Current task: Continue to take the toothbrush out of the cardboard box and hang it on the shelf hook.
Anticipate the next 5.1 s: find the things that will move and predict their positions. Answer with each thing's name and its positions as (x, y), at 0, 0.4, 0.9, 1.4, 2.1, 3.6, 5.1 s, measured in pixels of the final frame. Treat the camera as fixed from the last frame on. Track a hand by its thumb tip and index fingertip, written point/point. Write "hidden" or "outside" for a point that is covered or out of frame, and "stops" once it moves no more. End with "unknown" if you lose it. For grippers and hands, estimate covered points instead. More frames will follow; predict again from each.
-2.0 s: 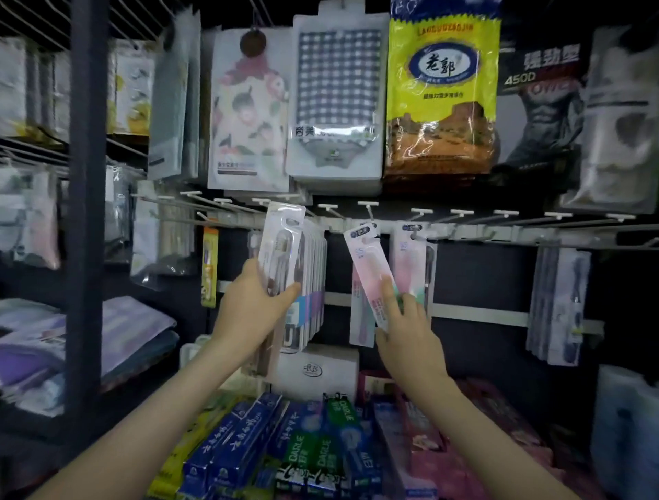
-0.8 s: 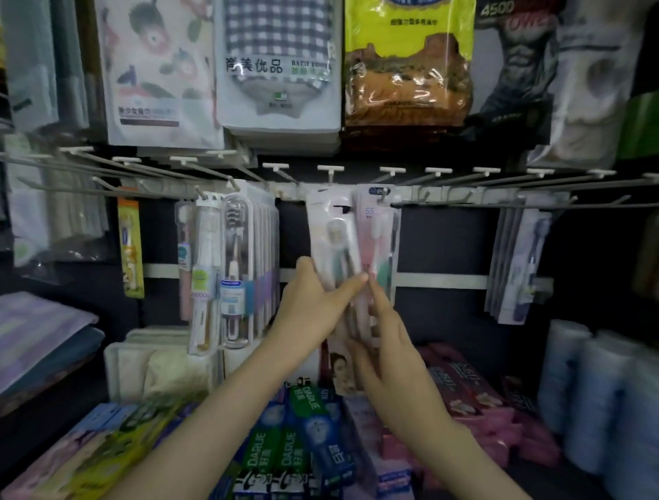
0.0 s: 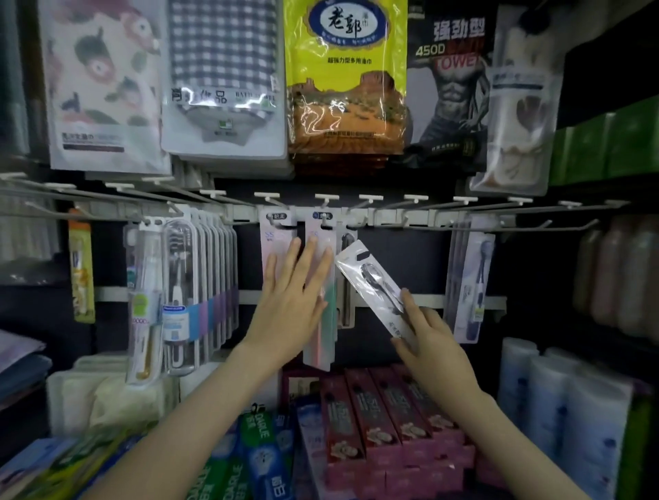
white pack with brown toothbrush: (383, 299) (367, 276) (362, 270) (357, 267) (376, 262) (363, 299) hidden
left hand: (321, 293)/(322, 246) (322, 293)/(329, 247) (324, 294)/(333, 252) (315, 291)/(332, 254) (321, 288)/(331, 254) (421, 441)/(415, 382) outside
right hand: (392, 335)/(407, 282) (375, 309)/(393, 264) (368, 296)/(383, 251) (357, 301)/(381, 253) (388, 310)/(404, 254) (443, 421)/(459, 363) outside

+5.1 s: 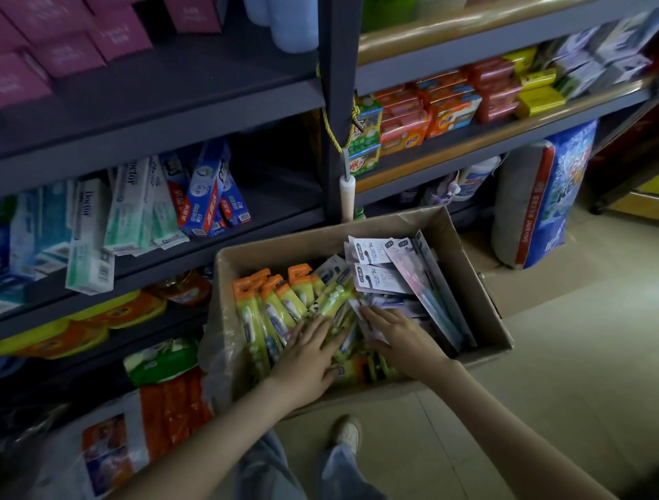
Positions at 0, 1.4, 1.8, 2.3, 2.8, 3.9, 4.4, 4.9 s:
pale pack with blue toothbrush: (373, 325) (301, 298) (263, 301) (286, 320) (281, 319) (207, 249) hidden hidden
pale pack with purple toothbrush: hidden (410, 345) (410, 345) (398, 350) (396, 336) (284, 223) hidden hidden
left hand: (341, 362)/(348, 319) (257, 296)/(261, 296) (291, 280)/(283, 292) (310, 312)/(280, 309) (303, 319)/(271, 310) (242, 250)/(200, 230) unknown
right hand: (366, 337)/(360, 297) (326, 328)/(326, 291) (302, 355)/(289, 306) (384, 358)/(368, 314) (395, 348)/(377, 312) (293, 269)/(316, 199) unknown

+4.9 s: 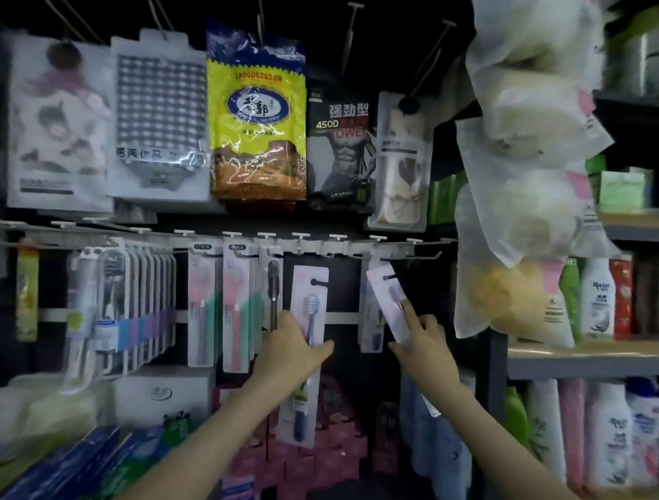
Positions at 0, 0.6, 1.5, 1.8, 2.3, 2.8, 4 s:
pale pack with blue toothbrush: (304, 356) (324, 342) (358, 337) (379, 333) (392, 294) (383, 296) (383, 296)
pale pack with purple toothbrush: (402, 330) (386, 299) (386, 296) (386, 296) hidden hidden hidden
left hand: (333, 337)/(300, 330) (344, 329)/(319, 319) (373, 315)/(369, 319) (374, 319)/(383, 310) (351, 289)/(341, 251) (352, 331)/(352, 292) outside
right hand: (391, 338)/(406, 296) (373, 304)/(397, 276) (364, 346)/(363, 311) (366, 344)/(385, 308) (384, 312)/(408, 281) (370, 320)/(398, 295) outside

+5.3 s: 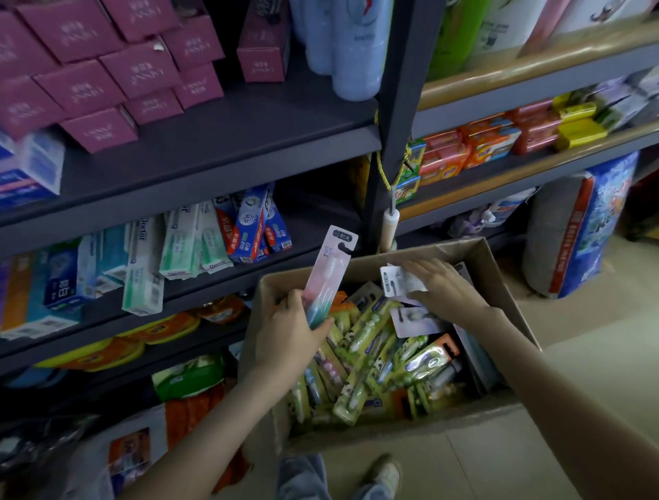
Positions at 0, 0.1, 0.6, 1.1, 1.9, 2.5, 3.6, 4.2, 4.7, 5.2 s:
pink-green pack with blue toothbrush: (320, 297) (321, 293) (268, 308) (276, 321) (255, 379) hidden hidden hidden hidden hidden
pink-green pack with blue toothbrush: (410, 282) (401, 283) (375, 329) (361, 314) (344, 338) outside hidden hidden hidden hidden
left hand: (329, 311)/(301, 294) (332, 309)/(304, 295) (291, 313)/(258, 304) (294, 325)/(262, 321) (277, 366)/(238, 357) outside unknown
right hand: (409, 291)/(400, 257) (394, 295)/(388, 255) (364, 314)/(346, 294) (368, 326)/(359, 297) (351, 349)/(348, 306) outside unknown

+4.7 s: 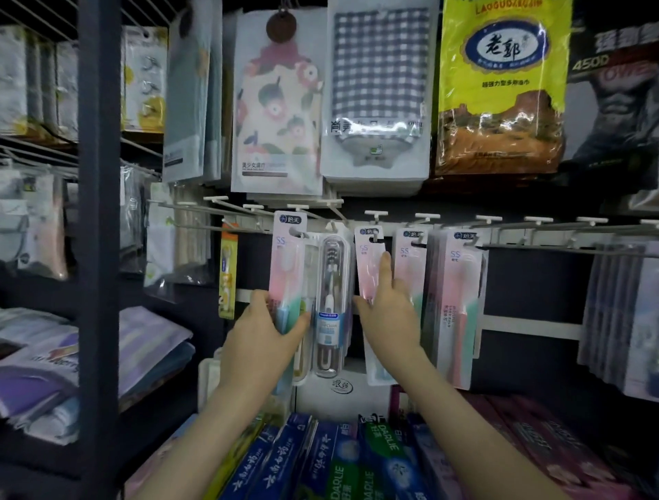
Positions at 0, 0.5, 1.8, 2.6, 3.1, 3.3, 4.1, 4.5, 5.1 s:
pink-green pack with blue toothbrush: (285, 299) (255, 292) (370, 301) (367, 282) (363, 280) (364, 282) (370, 291) stops
pink-green pack with blue toothbrush: (374, 294) (370, 269) hidden hidden hidden hidden hidden (357, 345) (382, 386)
left hand: (309, 307)/(279, 303) (283, 312)/(252, 297) (342, 328)/(335, 274) (339, 326)/(335, 270) (337, 323)/(335, 271) (336, 324)/(334, 275) (325, 355)/(325, 315) (332, 380)/(335, 338) (384, 437)/(391, 430)
right hand: (360, 292)/(391, 249) (366, 293)/(386, 254) (364, 314)/(379, 256) (361, 278)/(387, 248) (353, 295)/(377, 254) (356, 308)/(383, 273) (359, 367)/(387, 342) (347, 384)/(367, 374) (390, 479)/(400, 432)

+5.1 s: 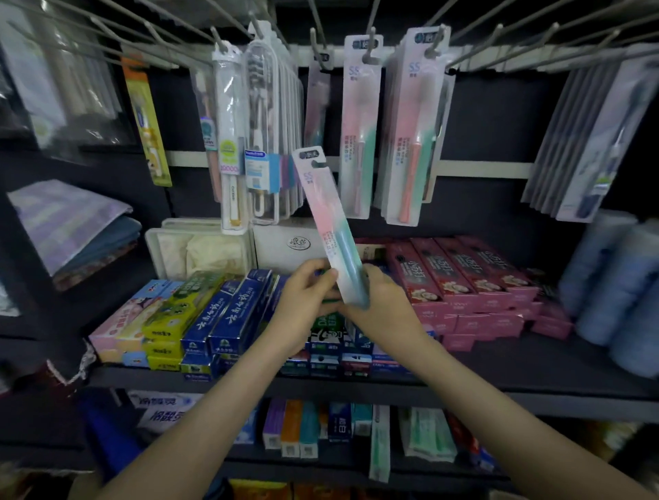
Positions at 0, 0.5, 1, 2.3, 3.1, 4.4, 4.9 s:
pink-green pack with blue toothbrush: (333, 229) (350, 195) (325, 117) (320, 124) hidden hidden hidden
left hand: (334, 271)/(341, 265) (332, 256)/(348, 246) (244, 126)/(228, 57) (273, 139)/(263, 83) outside/(545, 451) outside outside
right hand: (339, 303)/(350, 267) (329, 224)/(364, 190) (312, 141)/(344, 90) (313, 152)/(334, 89) (576, 473)/(569, 417) outside outside

